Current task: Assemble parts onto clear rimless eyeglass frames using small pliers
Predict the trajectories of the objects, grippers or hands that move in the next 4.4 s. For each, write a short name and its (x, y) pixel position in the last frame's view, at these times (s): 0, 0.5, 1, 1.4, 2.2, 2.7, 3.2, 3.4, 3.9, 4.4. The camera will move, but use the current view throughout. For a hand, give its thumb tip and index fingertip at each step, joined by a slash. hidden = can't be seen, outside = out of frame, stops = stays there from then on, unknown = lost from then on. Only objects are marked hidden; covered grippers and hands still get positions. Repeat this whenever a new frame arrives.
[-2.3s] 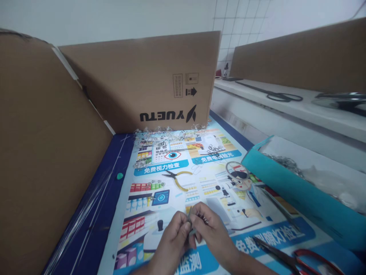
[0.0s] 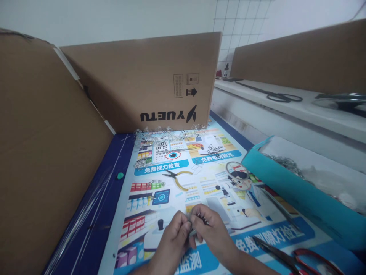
yellow-handled small pliers: (178, 178) (178, 178) (178, 178) (178, 178) (178, 178) (177, 178) (176, 177) (173, 178) (186, 165) (188, 163)
bundle of thin metal strips: (191, 225) (192, 225) (191, 220) (189, 215) (191, 213) (196, 219) (192, 222) (196, 221) (196, 220) (192, 221)
left hand: (191, 218)/(189, 232) (192, 219)/(192, 232) (190, 231)/(194, 227) (184, 224)/(188, 224) (188, 227)/(194, 218) (186, 224)/(192, 220) (189, 224)/(192, 226) (192, 225)/(195, 226) (192, 223)/(195, 224) (195, 229)/(191, 225)
right hand: (190, 214)/(194, 223) (191, 215)/(194, 222) (193, 213)/(192, 215) (200, 207)/(190, 198) (191, 208)/(187, 204) (179, 194)/(176, 178) (179, 181)/(179, 177) (181, 182)/(178, 178) (192, 169)/(189, 168) (193, 164)/(191, 165)

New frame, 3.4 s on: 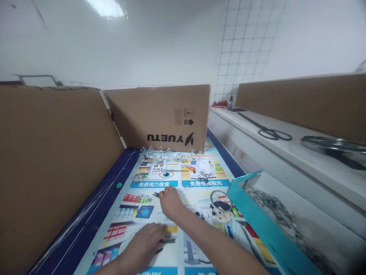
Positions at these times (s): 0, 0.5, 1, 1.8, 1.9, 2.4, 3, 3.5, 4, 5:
yellow-handled small pliers: (161, 196) (174, 186) (178, 184) (202, 189) (202, 190) (198, 190) (202, 194) stops
bundle of thin metal strips: (165, 241) (165, 241) (163, 239) (164, 242) (165, 242) (165, 242) (166, 240) (166, 245) (166, 250) (161, 247)
left hand: (160, 243)/(164, 245) (162, 241)/(165, 244) (161, 247)/(160, 243) (160, 250)/(157, 245) (159, 249)/(157, 245) (158, 247)/(156, 245) (159, 249)/(158, 245) (167, 243)/(162, 242) (159, 245)/(158, 244) (154, 236)/(156, 237)
right hand: (165, 201)/(163, 197) (178, 190)/(176, 189) (180, 186)/(179, 186) (202, 190)/(203, 190) (202, 190)/(203, 190) (197, 188)/(200, 189) (179, 244)/(172, 244) unknown

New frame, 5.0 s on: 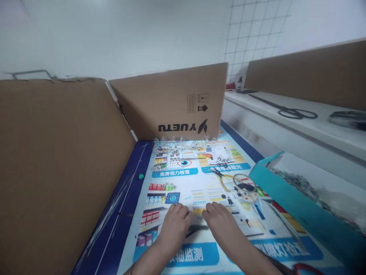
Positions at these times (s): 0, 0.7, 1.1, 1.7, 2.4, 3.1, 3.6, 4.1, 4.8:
small clear eyeglass frame piece: hidden (192, 191) (192, 196) (192, 213) (193, 211) (192, 192) stops
left hand: (189, 218)/(191, 219) (185, 196)/(187, 198) (184, 198)/(188, 202) (183, 219)/(188, 223) (185, 213)/(191, 219) (186, 193)/(189, 197) stops
right hand: (207, 214)/(206, 219) (202, 192)/(199, 195) (200, 200)/(197, 204) (199, 220)/(196, 222) (199, 214)/(197, 218) (198, 196)/(195, 197) (192, 191)/(194, 192) stops

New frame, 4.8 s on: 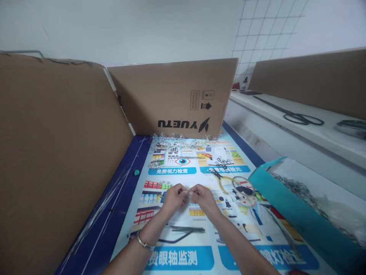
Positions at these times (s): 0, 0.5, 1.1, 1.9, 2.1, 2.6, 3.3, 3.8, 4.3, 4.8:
right hand: (190, 193)/(191, 193) (192, 192)/(191, 192) (193, 192)/(190, 193) (193, 191)/(189, 193) (192, 190)/(189, 193) (191, 190)/(191, 195) (192, 190)/(190, 193) (193, 189)/(190, 193) (198, 238)/(194, 226) (201, 231)/(198, 234)

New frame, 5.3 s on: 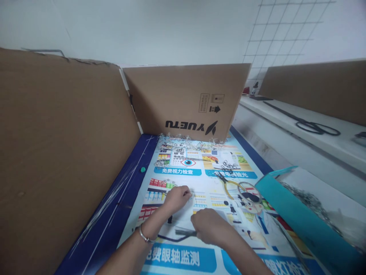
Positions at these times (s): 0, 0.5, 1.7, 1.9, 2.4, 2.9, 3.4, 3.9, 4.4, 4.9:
small clear eyeglass frame piece: (192, 193) (194, 197) (197, 209) (196, 204) (196, 200) (194, 193) stops
left hand: (189, 195)/(189, 197) (191, 197)/(192, 200) (193, 212)/(198, 215) (192, 208)/(196, 213) (189, 203)/(191, 206) (187, 193)/(190, 197) (188, 192)/(191, 194) stops
right hand: (204, 232)/(201, 232) (205, 229)/(203, 234) (207, 212)/(205, 218) (205, 209)/(203, 213) (204, 205)/(201, 207) (200, 197)/(197, 198) (198, 194)/(197, 195) stops

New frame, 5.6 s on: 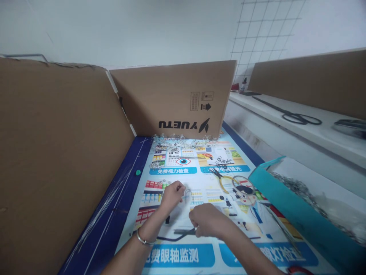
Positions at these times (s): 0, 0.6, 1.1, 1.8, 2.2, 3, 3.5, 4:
small clear eyeglass frame piece: (187, 192) (192, 194) (197, 202) (194, 198) (193, 197) (191, 191) stops
left hand: (184, 188)/(184, 192) (190, 192)/(190, 195) (191, 205)/(196, 208) (189, 203)/(191, 205) (188, 202)/(190, 204) (186, 192)/(188, 193) stops
right hand: (202, 235)/(199, 232) (206, 225)/(204, 228) (207, 205)/(206, 209) (205, 202)/(201, 205) (205, 201)/(198, 203) (194, 191)/(193, 192) stops

